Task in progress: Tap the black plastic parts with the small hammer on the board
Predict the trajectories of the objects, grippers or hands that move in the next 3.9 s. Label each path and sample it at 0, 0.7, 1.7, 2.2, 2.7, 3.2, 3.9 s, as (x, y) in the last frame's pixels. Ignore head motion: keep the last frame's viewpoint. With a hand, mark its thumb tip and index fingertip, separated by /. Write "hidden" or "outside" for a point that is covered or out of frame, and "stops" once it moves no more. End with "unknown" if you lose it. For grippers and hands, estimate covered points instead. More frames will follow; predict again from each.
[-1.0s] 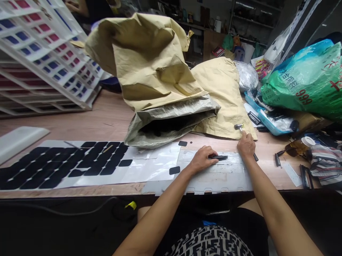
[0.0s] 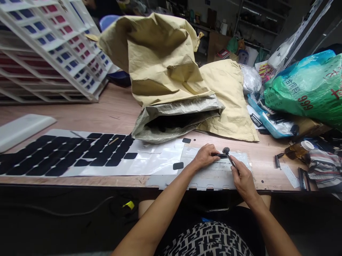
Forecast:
small hammer: (231, 161) (248, 139) (247, 139) (246, 138) (247, 139) (246, 138) (229, 158)
right hand: (233, 167)/(229, 156) (249, 142)/(247, 136) (246, 143)/(247, 135) (246, 142)/(246, 135) (246, 143)/(246, 135) (245, 143)/(246, 135) (231, 163)/(228, 152)

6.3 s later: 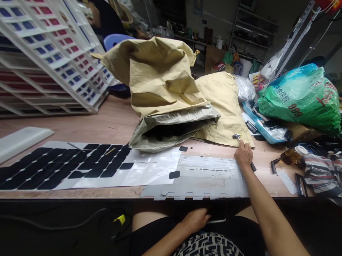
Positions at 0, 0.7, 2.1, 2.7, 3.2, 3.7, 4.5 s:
small hammer: (240, 144) (241, 144) (227, 164) (225, 168) (240, 147) stops
left hand: (212, 221)/(214, 218) (187, 130)/(185, 128) (213, 164)/(215, 161) (213, 163)/(214, 161) (213, 163)/(214, 161) (216, 161)/(216, 160) (206, 212)/(211, 209)
right hand: (240, 148)/(241, 140) (240, 148)/(241, 140) (229, 168)/(227, 158) (225, 174)/(221, 163) (241, 151)/(240, 143) stops

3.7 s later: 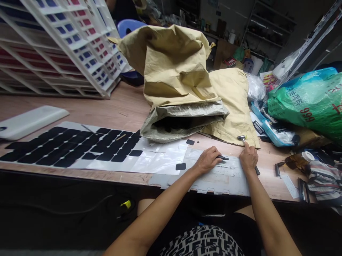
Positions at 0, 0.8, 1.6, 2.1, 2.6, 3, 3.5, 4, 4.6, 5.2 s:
small hammer: (246, 146) (246, 145) (246, 146) (246, 145) (246, 146) (246, 146) (228, 163) (229, 165) (248, 145) (247, 145)
black plastic part: hidden hidden hidden (173, 132) (219, 158) (218, 158) (219, 157) (219, 157) (220, 158) (216, 213)
left hand: (222, 159)/(222, 157) (207, 207)/(211, 204) (172, 129)/(166, 129) (174, 133)/(173, 129) (218, 160)/(219, 157) (217, 160)/(218, 157) (218, 160)/(220, 157) (218, 159)/(220, 157) (218, 160)/(219, 158) (215, 215)/(217, 215)
right hand: (246, 150)/(246, 143) (245, 150)/(246, 143) (245, 150)/(246, 142) (245, 150)/(246, 142) (244, 150)/(246, 142) (247, 150)/(246, 143) (230, 169)/(226, 158) (231, 171)/(227, 160) (250, 148)/(248, 142) (247, 150)/(247, 144)

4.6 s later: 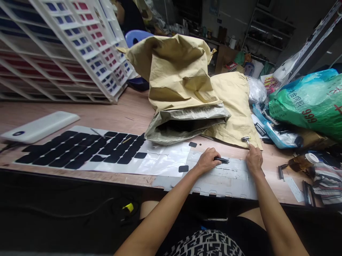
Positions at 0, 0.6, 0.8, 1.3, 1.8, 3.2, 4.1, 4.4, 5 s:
small hammer: (250, 146) (248, 147) (249, 147) (248, 147) (249, 147) (229, 168) (248, 147) stops
black plastic part: (221, 160) (219, 216) hidden hidden hidden hidden hidden hidden hidden
black plastic part: hidden hidden hidden hidden (196, 141) (221, 159) (222, 159) (228, 194) hidden
left hand: (220, 162)/(220, 160) (217, 218)/(219, 218) (211, 217)/(212, 210) (192, 127)/(186, 129) (200, 144)/(197, 143) (221, 162)/(220, 161) (221, 161)/(220, 158) (225, 200)/(225, 195) (221, 225)/(226, 213)
right hand: (251, 150)/(249, 144) (249, 152)/(249, 145) (248, 152)/(249, 145) (248, 152)/(249, 145) (248, 152)/(248, 145) (231, 172)/(226, 161) (249, 150)/(248, 144) stops

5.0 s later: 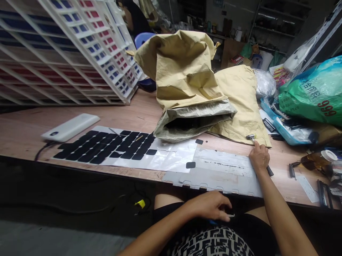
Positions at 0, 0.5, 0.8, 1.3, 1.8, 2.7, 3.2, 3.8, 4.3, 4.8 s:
small hammer: (255, 144) (255, 145) (255, 145) (255, 146) (241, 162) (255, 146) stops
black plastic part: hidden hidden (202, 129) (229, 158) (227, 157) (228, 156) (231, 163) hidden hidden hidden
left hand: (228, 222)/(233, 211) (201, 122)/(196, 122) (205, 130)/(201, 130) (229, 160)/(229, 155) (228, 160)/(228, 157) (228, 159)/(228, 156) (231, 167)/(231, 165) (219, 214)/(222, 204) (200, 125)/(198, 125) (228, 157)/(227, 155)
right hand: (255, 149)/(255, 142) (255, 149)/(255, 142) (255, 149)/(255, 142) (256, 148)/(255, 142) (242, 167)/(239, 157) (255, 150)/(253, 143) (255, 147)/(255, 141) stops

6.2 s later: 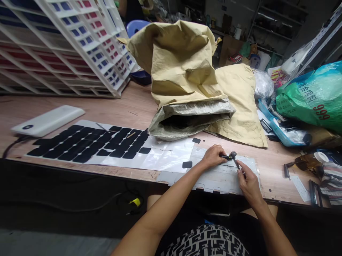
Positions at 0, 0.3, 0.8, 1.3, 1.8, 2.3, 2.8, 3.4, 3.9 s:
small hammer: (238, 166) (251, 146) (251, 142) (252, 142) (251, 142) (251, 142) (251, 143) (252, 142) (240, 157)
left hand: (226, 160)/(225, 157) (226, 160)/(226, 157) (228, 168)/(228, 165) unknown
right hand: (240, 169)/(237, 160) (251, 150)/(250, 143) (251, 145)/(252, 139) (251, 146)/(252, 139) (251, 146)/(252, 139) (250, 146)/(252, 139) (250, 146)/(252, 139) (251, 146)/(252, 139) (241, 160)/(240, 150)

